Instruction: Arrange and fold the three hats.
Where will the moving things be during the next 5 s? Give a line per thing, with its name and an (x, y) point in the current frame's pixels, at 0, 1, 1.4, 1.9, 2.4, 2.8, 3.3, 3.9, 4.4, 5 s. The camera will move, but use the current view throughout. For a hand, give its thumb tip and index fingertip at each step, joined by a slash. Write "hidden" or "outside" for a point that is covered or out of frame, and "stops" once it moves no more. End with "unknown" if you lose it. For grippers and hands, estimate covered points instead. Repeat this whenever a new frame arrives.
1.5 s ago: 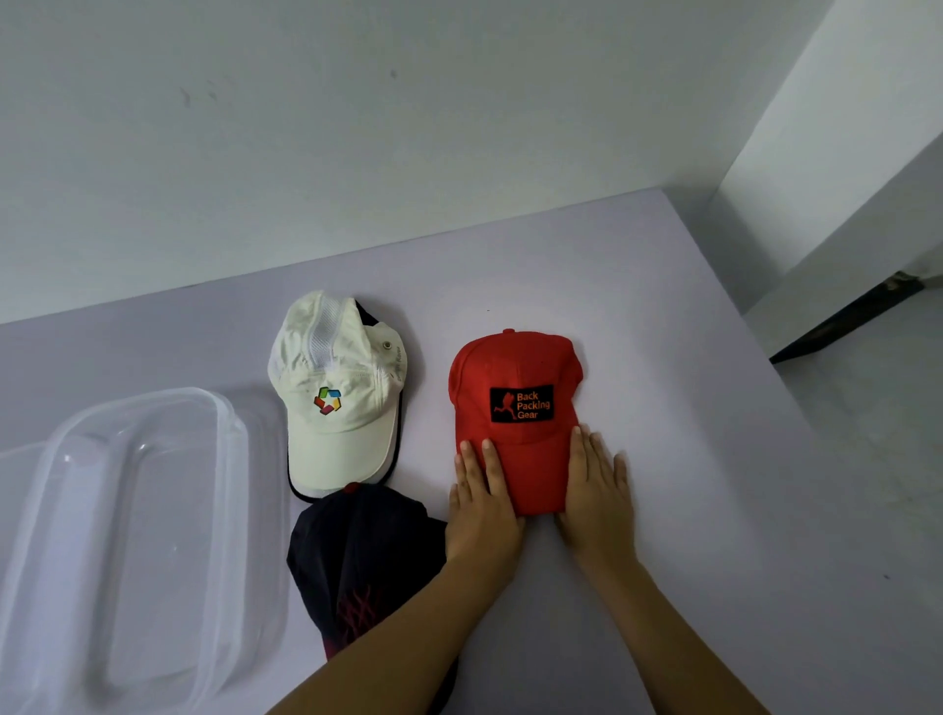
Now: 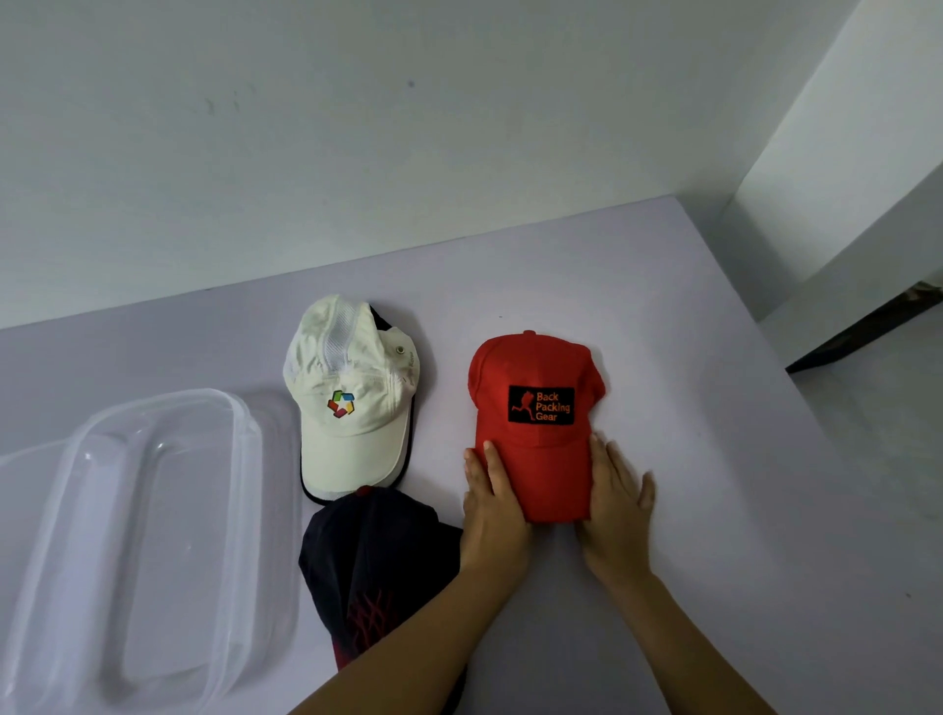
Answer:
red cap with black patch: (536, 422) (539, 429) (539, 436) (548, 440) (573, 436) (572, 433) (561, 438) (545, 434) (552, 426) (552, 426)
left hand: (520, 503)/(482, 442) (583, 353)/(580, 323) (593, 351)/(586, 362) (603, 355)/(579, 359) (502, 378)/(507, 410) (510, 396)/(530, 423) (498, 390)/(487, 372) (484, 368)/(477, 359) (300, 374)/(296, 346) (314, 361)/(322, 361)
right hand: (568, 488)/(593, 437) (594, 425)/(611, 388) (600, 390)/(587, 371) (623, 378)/(601, 404) (656, 390)/(619, 386) (638, 378)/(605, 386) (623, 370)/(596, 383) (588, 358)/(596, 345) (406, 387)/(405, 355) (374, 367)/(388, 358)

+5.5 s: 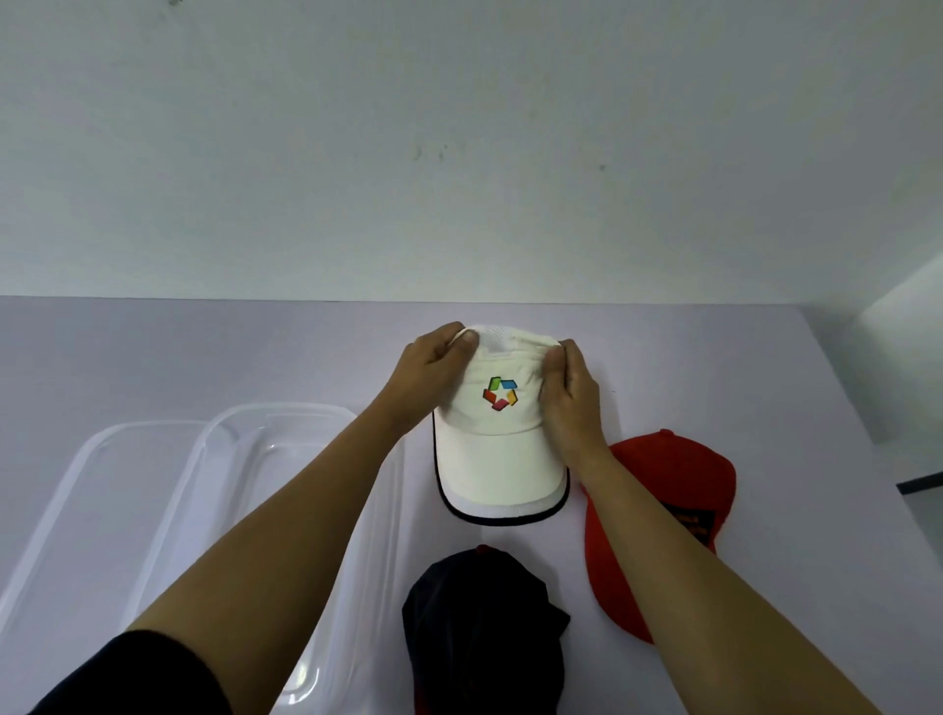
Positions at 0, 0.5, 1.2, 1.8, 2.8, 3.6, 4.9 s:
white cap with colorful star logo: (501, 420) (496, 435) (493, 397) (499, 384) (497, 407) (497, 401) (482, 403)
left hand: (473, 334)/(457, 367) (455, 385)/(443, 360) (441, 344)/(464, 369) (454, 351)/(438, 324) (470, 334)/(454, 365) (508, 339)/(471, 353) (478, 318)/(473, 331)
right hand: (553, 348)/(543, 372) (543, 379)/(537, 398) (542, 343)/(514, 360) (552, 363)/(517, 387) (553, 378)/(535, 417) (536, 369)/(535, 388) (536, 387)/(513, 409)

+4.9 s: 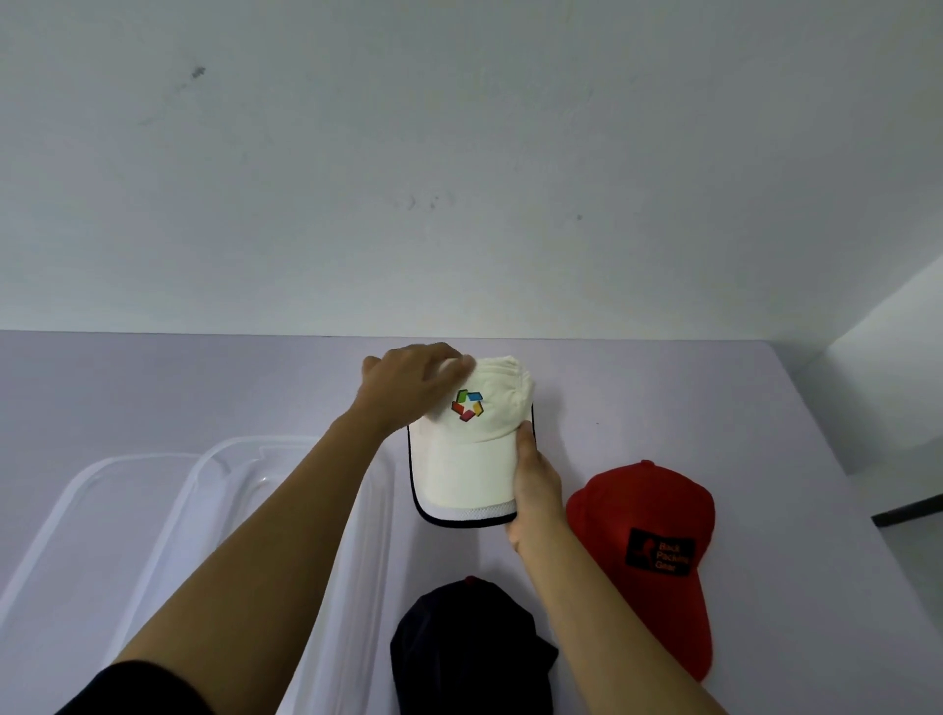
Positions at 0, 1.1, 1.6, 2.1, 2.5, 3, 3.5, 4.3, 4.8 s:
white cap with colorful star logo: (469, 435) (474, 405) (462, 395) (468, 386) (467, 393) (472, 444) (469, 465) stops
left hand: (464, 355)/(459, 366) (467, 486)/(457, 406) (431, 462)/(447, 405) (462, 445)/(431, 394) (466, 451)/(433, 399) (446, 499)/(434, 438) (446, 535)/(435, 464) (562, 587)/(581, 500) (640, 675)/(618, 593)
right hand: (520, 420)/(499, 441) (515, 409)/(491, 419) (472, 479)/(508, 385) (472, 453)/(505, 388) (477, 455)/(507, 390) (491, 505)/(502, 436) (491, 532)/(500, 459) (631, 614)/(637, 530) (707, 578)/(732, 534)

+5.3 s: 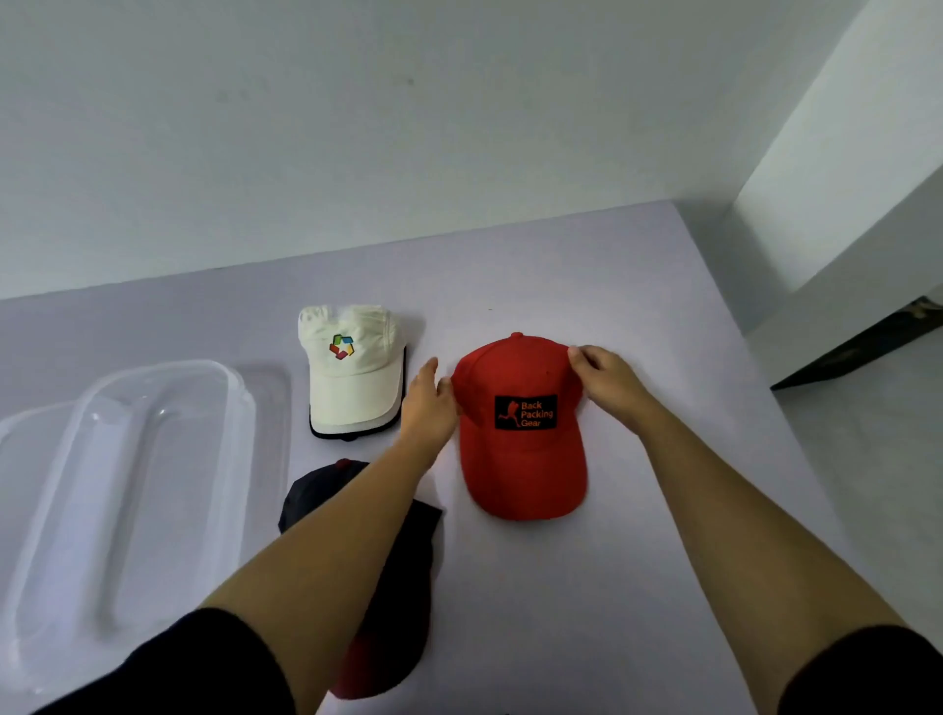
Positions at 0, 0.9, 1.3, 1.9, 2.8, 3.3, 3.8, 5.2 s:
dark cap with maroon brim: (376, 576) (376, 576) (376, 576) (367, 566) (316, 574) (315, 570) (298, 601) (298, 588)
left hand: (448, 380)/(440, 360) (428, 351)/(432, 340) (280, 461)/(295, 439) (299, 535)/(287, 505) (229, 477)/(262, 485) (219, 458)/(259, 480) (226, 474)/(250, 491) (182, 437)/(246, 443)
right hand: (569, 348)/(561, 362) (568, 343)/(581, 324) (420, 509)/(418, 490) (392, 531)/(390, 529) (352, 509)/(331, 497) (352, 479)/(328, 468) (331, 474)/(319, 466) (349, 432)/(332, 455)

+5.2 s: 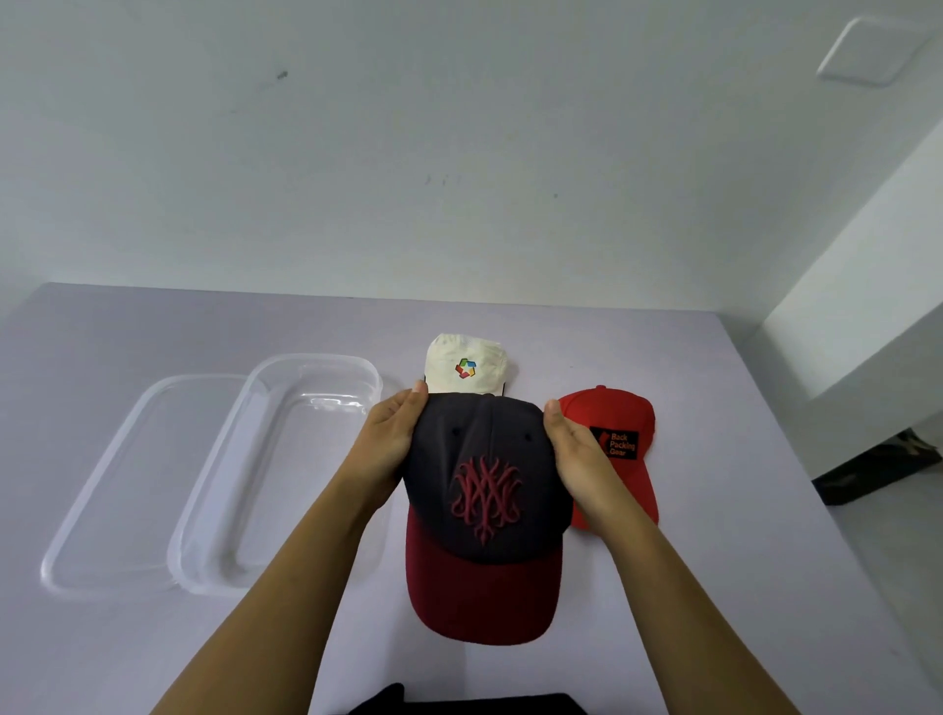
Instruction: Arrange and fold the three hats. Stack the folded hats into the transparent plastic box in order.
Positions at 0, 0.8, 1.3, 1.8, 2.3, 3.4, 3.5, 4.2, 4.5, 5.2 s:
red cap with black patch: (611, 453) (611, 453) (611, 453) (611, 453) (611, 453) (599, 454) (600, 457) (597, 457) (589, 414) (276, 313)
dark cap with maroon brim: (485, 512) (469, 502) (290, 461) (267, 467) (286, 496) (299, 477) stops
left hand: (427, 383)/(456, 401) (440, 368)/(436, 417) (281, 348)/(268, 387) (270, 381)/(251, 414) (276, 418)/(271, 449) (589, 418)/(550, 394) (600, 421)/(561, 396) (601, 427)/(600, 431) (600, 387)/(589, 390) (247, 295)/(270, 298)
right hand: (545, 399)/(511, 423) (534, 389)/(504, 408) (379, 383)/(356, 389) (351, 483)/(369, 470) (353, 481)/(362, 477) (595, 492)/(659, 461) (590, 495)/(653, 462) (582, 502)/(639, 461) (567, 473)/(637, 426) (305, 467)/(350, 420)

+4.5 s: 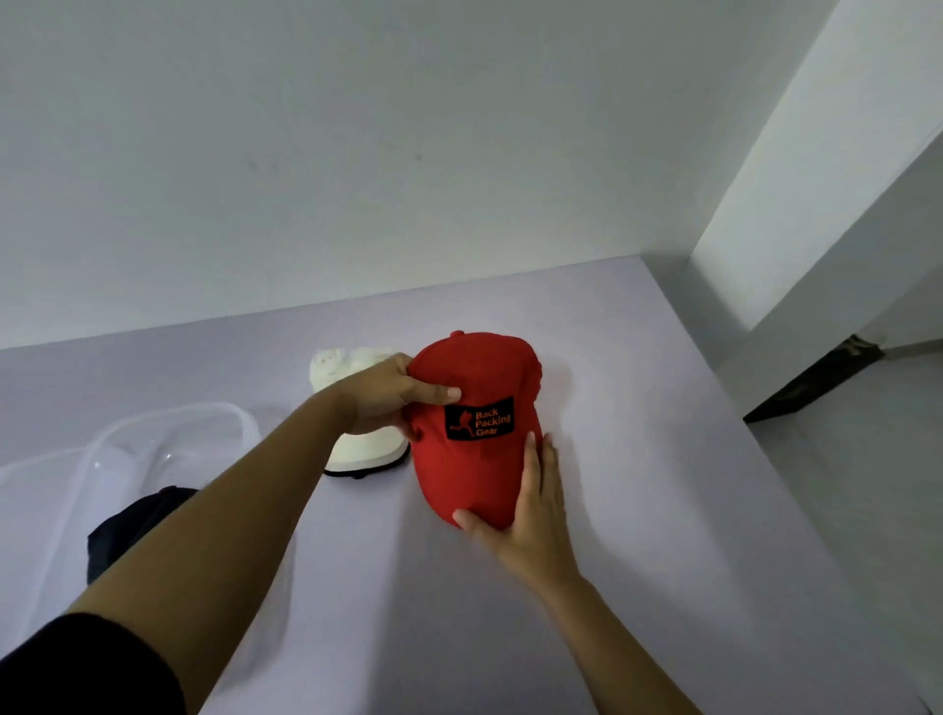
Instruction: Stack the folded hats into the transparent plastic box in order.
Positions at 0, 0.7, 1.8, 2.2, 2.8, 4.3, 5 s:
red cap with black patch: (474, 425) (13, 411) (148, 491) (163, 490) (167, 490) (197, 493) (197, 493)
dark cap with maroon brim: (140, 545) (140, 545) (83, 623) (90, 620) (139, 610) (174, 611) (174, 611)
left hand: (466, 404)/(465, 400) outside (77, 511)/(83, 517) (72, 515)/(125, 510) (98, 487)/(119, 479) (115, 403)/(129, 365) (333, 394)/(331, 360)
right hand: (451, 510)/(532, 427) (107, 593)/(173, 506) (55, 667)/(89, 532) (49, 622)/(107, 512) (99, 536)/(189, 464) (268, 456)/(306, 414) (305, 465)/(385, 422)

